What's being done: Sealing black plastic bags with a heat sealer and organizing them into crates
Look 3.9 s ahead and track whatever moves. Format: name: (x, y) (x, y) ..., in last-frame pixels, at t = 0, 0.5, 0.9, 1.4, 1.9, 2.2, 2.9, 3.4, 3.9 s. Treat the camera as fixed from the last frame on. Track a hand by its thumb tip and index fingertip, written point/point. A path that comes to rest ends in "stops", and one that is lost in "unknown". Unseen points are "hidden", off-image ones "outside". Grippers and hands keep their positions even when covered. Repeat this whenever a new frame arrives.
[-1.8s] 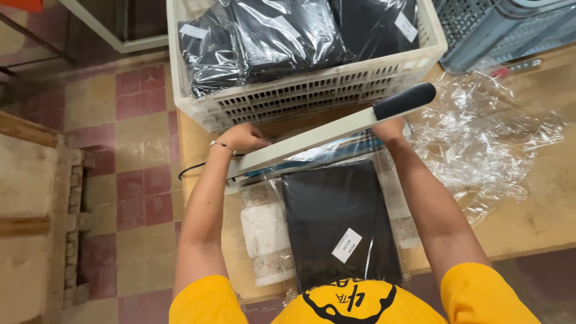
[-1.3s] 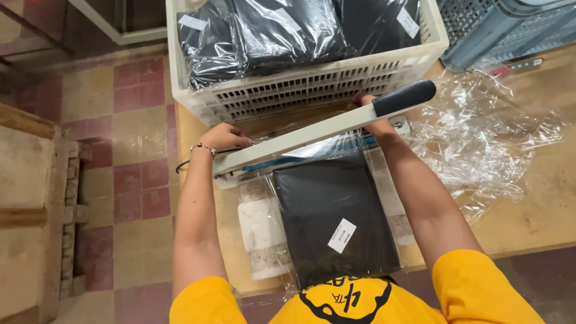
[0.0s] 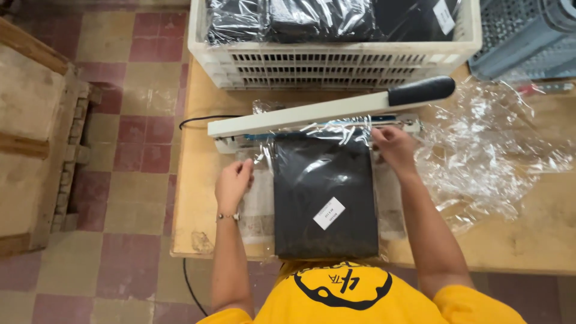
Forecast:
white heat sealer arm with black handle: (328, 110) (328, 110) (328, 110) (328, 110) (319, 114) (316, 120) (308, 129) stops
left hand: (252, 160)/(254, 170) (250, 157)/(252, 161) (248, 156)/(250, 159) (250, 155)/(251, 160) (348, 191)/(339, 155) (350, 185)/(342, 151) (352, 181)/(342, 148) (303, 180)/(289, 159) (285, 202)/(267, 202)
right hand: (368, 132)/(373, 135) (363, 128)/(362, 130) (364, 125)/(367, 126) (367, 118)/(373, 124) (340, 97)/(359, 96) (338, 105)/(357, 103) (335, 118)/(352, 115) stops

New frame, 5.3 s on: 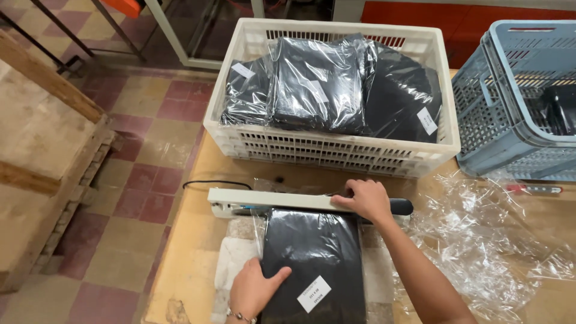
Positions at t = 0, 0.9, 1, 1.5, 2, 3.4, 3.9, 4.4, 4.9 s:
black bag pack in clear wrap with diagonal label: (312, 268) (314, 272) (313, 271) (313, 269) (320, 284) (319, 302) (320, 317) (321, 313) (322, 308)
clear plastic offcut strip: hidden hidden hidden hidden hidden hidden (300, 244) (309, 241) (425, 220)
left hand: (289, 268)/(264, 271) (305, 266)/(286, 255) (303, 264)/(282, 254) (304, 263)/(282, 246) (292, 296)/(269, 264) (294, 320)/(278, 284) (295, 252)/(288, 236) (293, 234)/(272, 241) (206, 254)/(204, 267)
right hand: (331, 198)/(349, 198) (329, 197)/(346, 195) (328, 197)/(346, 194) (329, 196)/(346, 190) (328, 229)/(334, 217) (338, 252)/(339, 233) (285, 229)/(299, 232) (324, 246)/(337, 247) (420, 205)/(417, 225)

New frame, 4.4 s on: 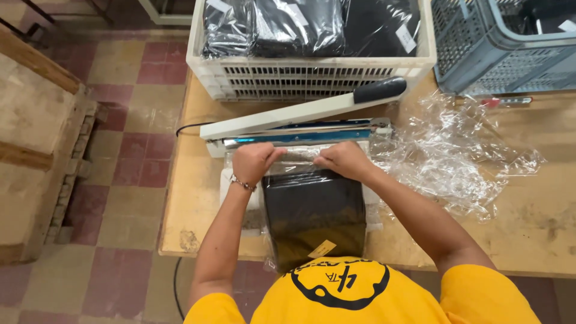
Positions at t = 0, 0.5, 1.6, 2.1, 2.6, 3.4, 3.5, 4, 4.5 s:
black bag pack in clear wrap with diagonal label: (316, 219) (317, 217) (263, 52) (248, 12) (237, 6) hidden hidden hidden hidden
black bag pack in clear wrap with corner label: (551, 16) (551, 16) (551, 16) (551, 16) (551, 16) (551, 16) (551, 16) (551, 16) outside
blue plastic crate: (511, 43) (511, 43) (511, 43) (511, 43) (511, 43) outside outside outside outside
clear plastic offcut strip: (300, 157) (405, 130) hidden hidden hidden hidden hidden hidden hidden
left hand: (285, 151)/(267, 159) (207, 181)/(207, 194) (197, 7)/(175, 2) (249, 40)/(240, 36) (281, 37)/(262, 25) (564, 39)/(551, 33) (548, 43)/(540, 39) (496, 71)/(513, 75) (530, 75)/(525, 81)
right hand: (314, 160)/(326, 161) (400, 116)/(398, 136) (298, 69)/(312, 47) (267, 12)/(284, 12) (490, 71)/(485, 75) (558, 59)/outside (565, 55)/outside outside outside

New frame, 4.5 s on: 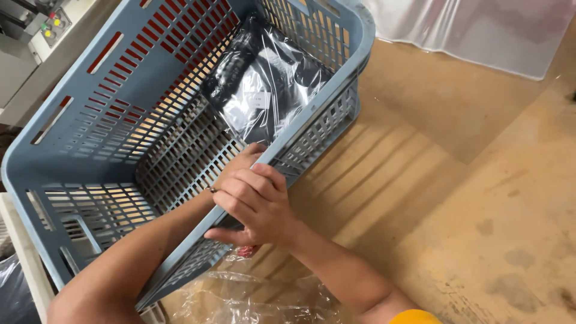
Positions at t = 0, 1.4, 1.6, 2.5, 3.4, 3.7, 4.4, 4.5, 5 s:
black bag pack in clear wrap with corner label: (263, 90) outside outside outside outside outside outside outside outside
blue plastic crate: (184, 135) (146, 281) stops
right hand: (203, 241)/(216, 196) outside outside outside outside outside outside outside outside

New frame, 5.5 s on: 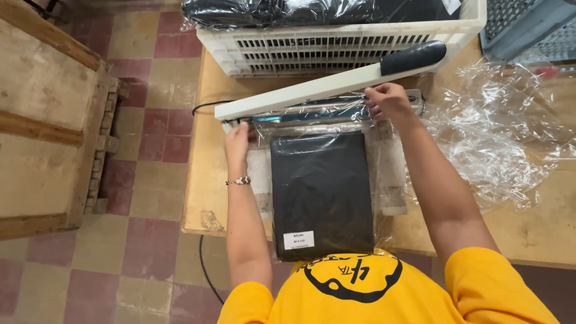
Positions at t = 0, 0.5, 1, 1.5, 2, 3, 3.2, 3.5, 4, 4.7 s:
clear plastic offcut strip: hidden hidden hidden (305, 111) (405, 100) hidden hidden hidden hidden hidden
left hand: (246, 124)/(249, 128) (268, 134)/(266, 135) (259, 129)/(258, 132) (257, 128)/(259, 129) (259, 128)/(259, 128) (246, 91)/(239, 93) (275, 96)/(265, 95) (273, 105)/(268, 105) (263, 105)/(261, 100) (264, 108)/(264, 102)
right hand: (366, 89)/(370, 95) (367, 96)/(366, 97) (375, 96)/(370, 95) (303, 118)/(310, 103) (413, 97)/(413, 97) (369, 93)/(380, 100) (373, 87)/(383, 94) stops

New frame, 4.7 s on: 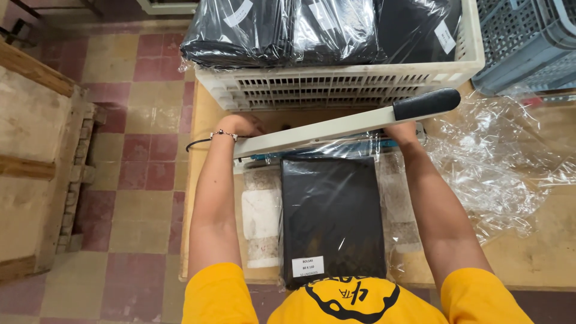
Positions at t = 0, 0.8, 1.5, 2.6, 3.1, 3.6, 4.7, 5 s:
white heat sealer arm with black handle: (344, 125) (344, 125) (344, 125) (326, 142) stops
left hand: (266, 140)/(265, 132) (263, 125)/(263, 124) (328, 180)/(325, 173) (386, 208)/(380, 178) (367, 216)/(358, 182) (303, 216)/(273, 210) (309, 215)/(283, 218) (311, 214)/(290, 216)
right hand: (375, 116)/(384, 122) (370, 116)/(380, 122) (384, 151)/(389, 150) (349, 131)/(363, 122) (351, 133)/(358, 123) stops

